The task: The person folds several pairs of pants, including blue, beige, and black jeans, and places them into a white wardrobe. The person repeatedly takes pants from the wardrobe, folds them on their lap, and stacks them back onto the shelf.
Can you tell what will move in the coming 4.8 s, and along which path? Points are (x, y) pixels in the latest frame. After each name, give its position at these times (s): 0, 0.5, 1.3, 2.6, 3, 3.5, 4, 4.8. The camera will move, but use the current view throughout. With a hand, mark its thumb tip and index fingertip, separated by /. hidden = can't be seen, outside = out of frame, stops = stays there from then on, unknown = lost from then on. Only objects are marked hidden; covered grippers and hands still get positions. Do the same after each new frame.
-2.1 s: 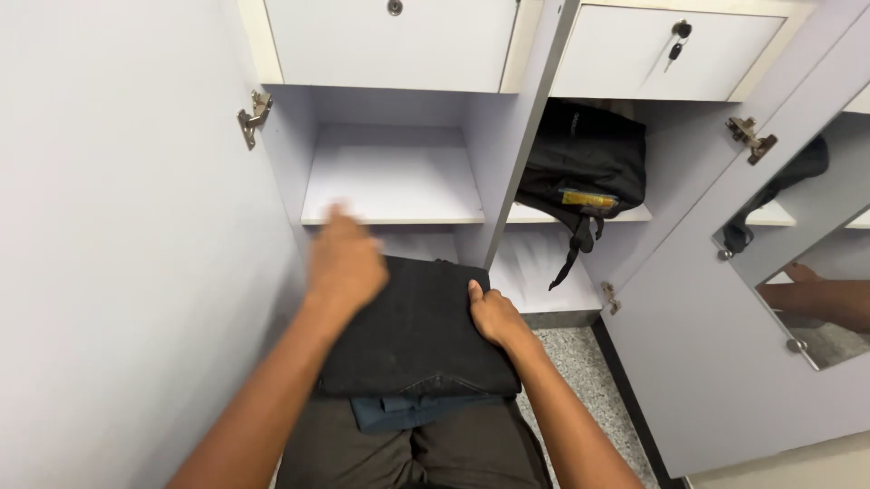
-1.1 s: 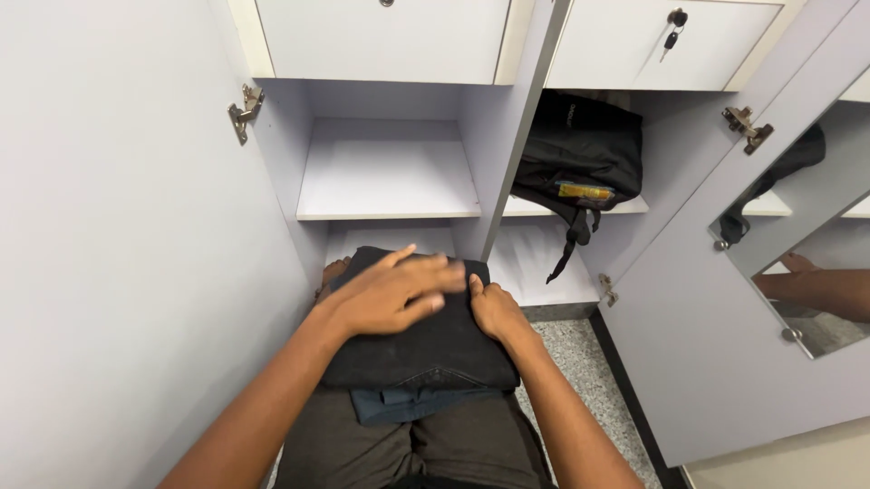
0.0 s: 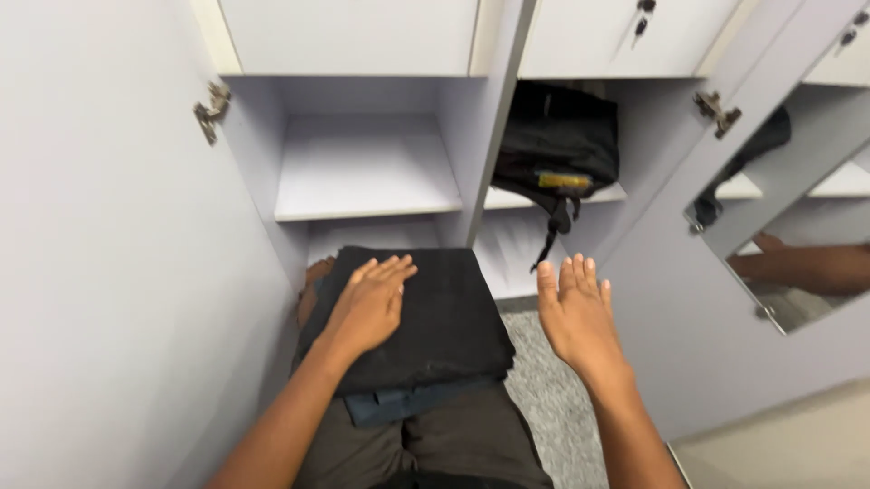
black jeans: (419, 319) (413, 329) (401, 335) stops
left hand: (398, 289)/(411, 269) (401, 289)/(401, 260) (409, 283)/(413, 241) (376, 293)/(386, 280) (377, 294)/(378, 281) (380, 293)/(392, 276) (381, 294)/(393, 275) (381, 296)/(381, 282)
right hand: (545, 270)/(571, 261) (428, 244)/(459, 219) (431, 283)/(441, 254) (432, 276)/(439, 253) stops

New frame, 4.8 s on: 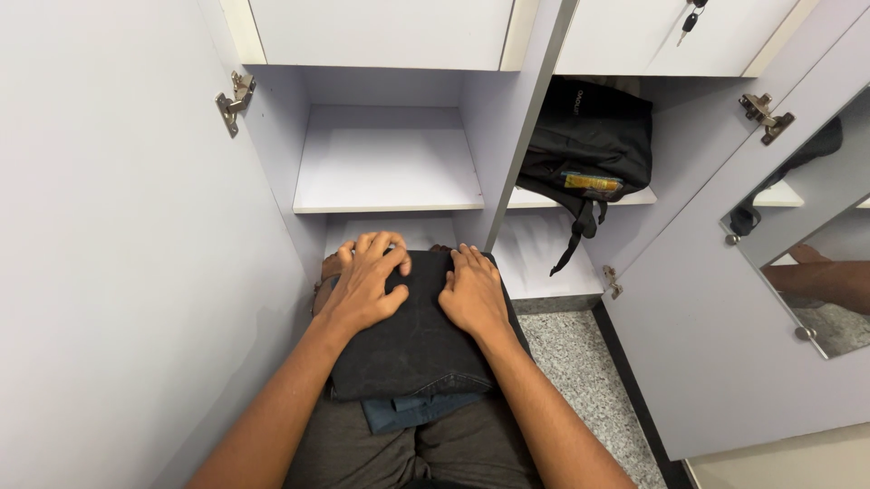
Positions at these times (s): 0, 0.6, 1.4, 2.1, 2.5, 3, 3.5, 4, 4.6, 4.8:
black jeans: (415, 330) (415, 330) (436, 328) (431, 325) (438, 325) (439, 308) (429, 285) (417, 260) (426, 262) (427, 304)
left hand: (399, 294)/(398, 279) (402, 292)/(400, 281) (387, 263)/(390, 249) (387, 261)/(391, 249) (385, 262)/(391, 249) (472, 347)/(471, 294) (351, 331)/(366, 281) (298, 176)/(278, 158) (292, 183)/(327, 202) (379, 286)/(362, 292)
right hand: (454, 275)/(459, 250) (452, 275)/(458, 250) (470, 249)/(489, 213) (422, 326)/(419, 278) (517, 279)/(526, 315) (509, 287)/(508, 297) (513, 271)/(512, 277) (612, 224)/(566, 222) (507, 275)/(510, 270) (492, 303)/(494, 302)

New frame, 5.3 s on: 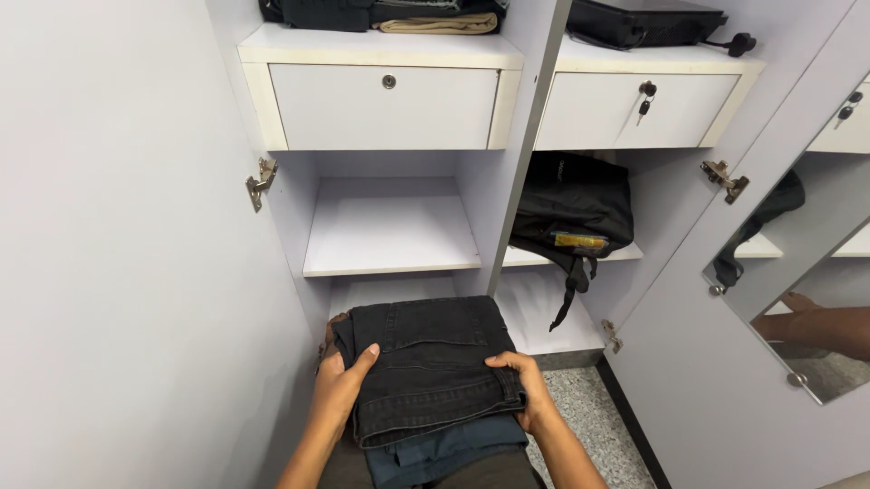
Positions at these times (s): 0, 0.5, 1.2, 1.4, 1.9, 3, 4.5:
black jeans: (428, 367) (431, 347) (418, 321) (417, 197) outside outside outside
blue-gray pants: (442, 452) (442, 452) (442, 452) (442, 452) hidden hidden (419, 363)
left hand: (374, 349)/(373, 338) (378, 341)/(368, 316) (360, 308)/(357, 306) (346, 206)/(347, 178) outside outside (393, 361)/(359, 351)
right hand: (495, 360)/(487, 363) (493, 336)/(497, 328) (482, 304)/(483, 315) (508, 190)/(493, 198) outside outside (429, 363)/(469, 372)

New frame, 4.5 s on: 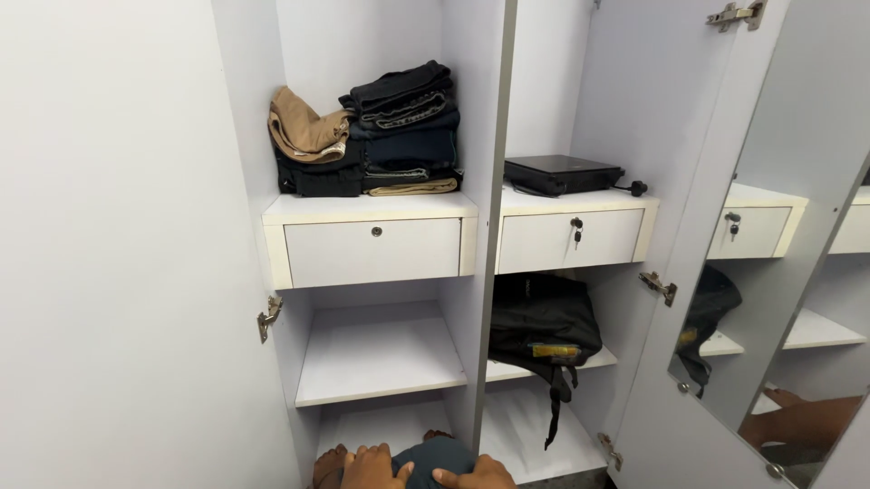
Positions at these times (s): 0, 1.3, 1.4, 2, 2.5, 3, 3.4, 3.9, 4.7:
blue-gray pants: (432, 465) outside outside outside outside outside outside outside (421, 467)
left hand: (408, 465)/(376, 460) (407, 437)/(404, 420) (420, 446)/(415, 430) (375, 452)/(338, 458) (375, 452)/(359, 461) (343, 467)/outside (419, 447)/(418, 422) (392, 456)/(352, 445) (378, 420)/(371, 424)
right hand: (440, 466)/(478, 476) (450, 430)/(460, 410) (432, 445)/(439, 417) (460, 458)/(487, 478) outside/(470, 473) (459, 450)/(448, 442) (427, 470)/(437, 434) (452, 459)/(501, 449) (469, 435)/(470, 424)

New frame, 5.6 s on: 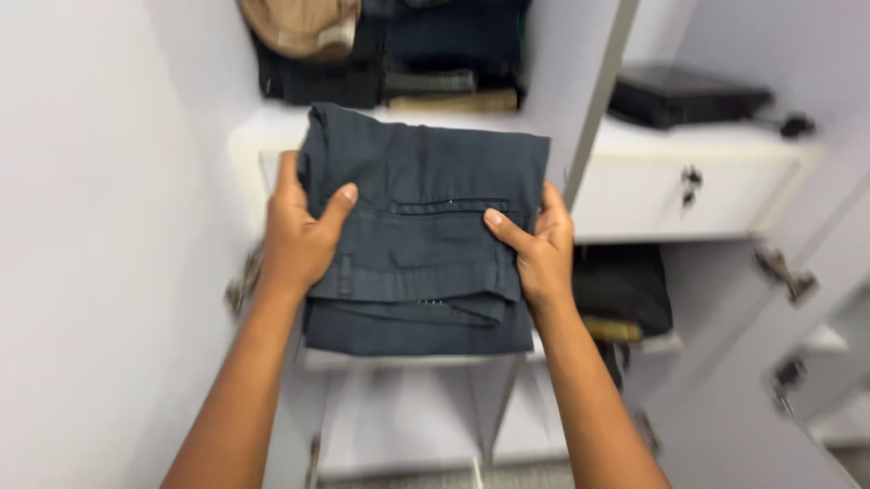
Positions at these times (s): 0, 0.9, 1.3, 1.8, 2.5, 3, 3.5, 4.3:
blue-gray pants: (421, 234) outside outside outside outside outside outside outside
left hand: (355, 194)/(333, 165) outside (407, 2)/outside outside (430, 4)/outside (432, 13)/outside (432, 11)/outside (433, 12)/outside
right hand: (487, 213)/(509, 170) outside outside outside (460, 15)/outside (450, 7)/outside (448, 17)/outside (439, 17)/outside

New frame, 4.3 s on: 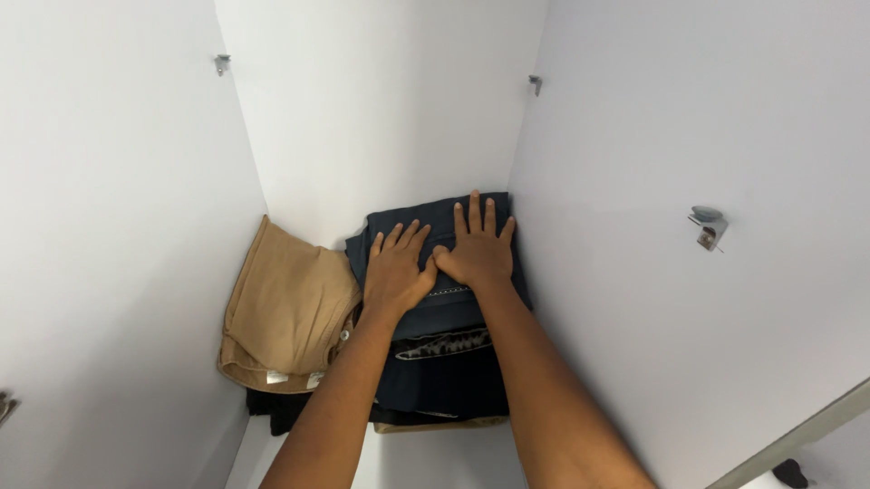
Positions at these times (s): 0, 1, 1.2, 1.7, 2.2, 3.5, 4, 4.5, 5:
beige pants: (288, 307) (288, 307) (288, 307) (288, 307) (288, 307) (288, 307) (318, 310) (305, 328) (301, 327)
black folded pants: (277, 409) (277, 409) (277, 409) (277, 409) (277, 409) (277, 409) (385, 377) (371, 401) (359, 396)
left hand: (432, 257)/(426, 225) (417, 233)/(404, 211) (410, 234)/(385, 198) (411, 237)/(401, 216) (414, 245)/(392, 215) (328, 365)/(325, 330) (340, 366)/(330, 326) (329, 351)/(323, 326) (326, 338)/(328, 315)
right hand: (439, 252)/(460, 204) (440, 224)/(464, 194) (433, 212)/(460, 170) (432, 229)/(460, 198) (437, 237)/(452, 219) (361, 404)/(352, 409) (384, 403)/(393, 404) (386, 401)/(365, 387) (374, 373)/(337, 372)

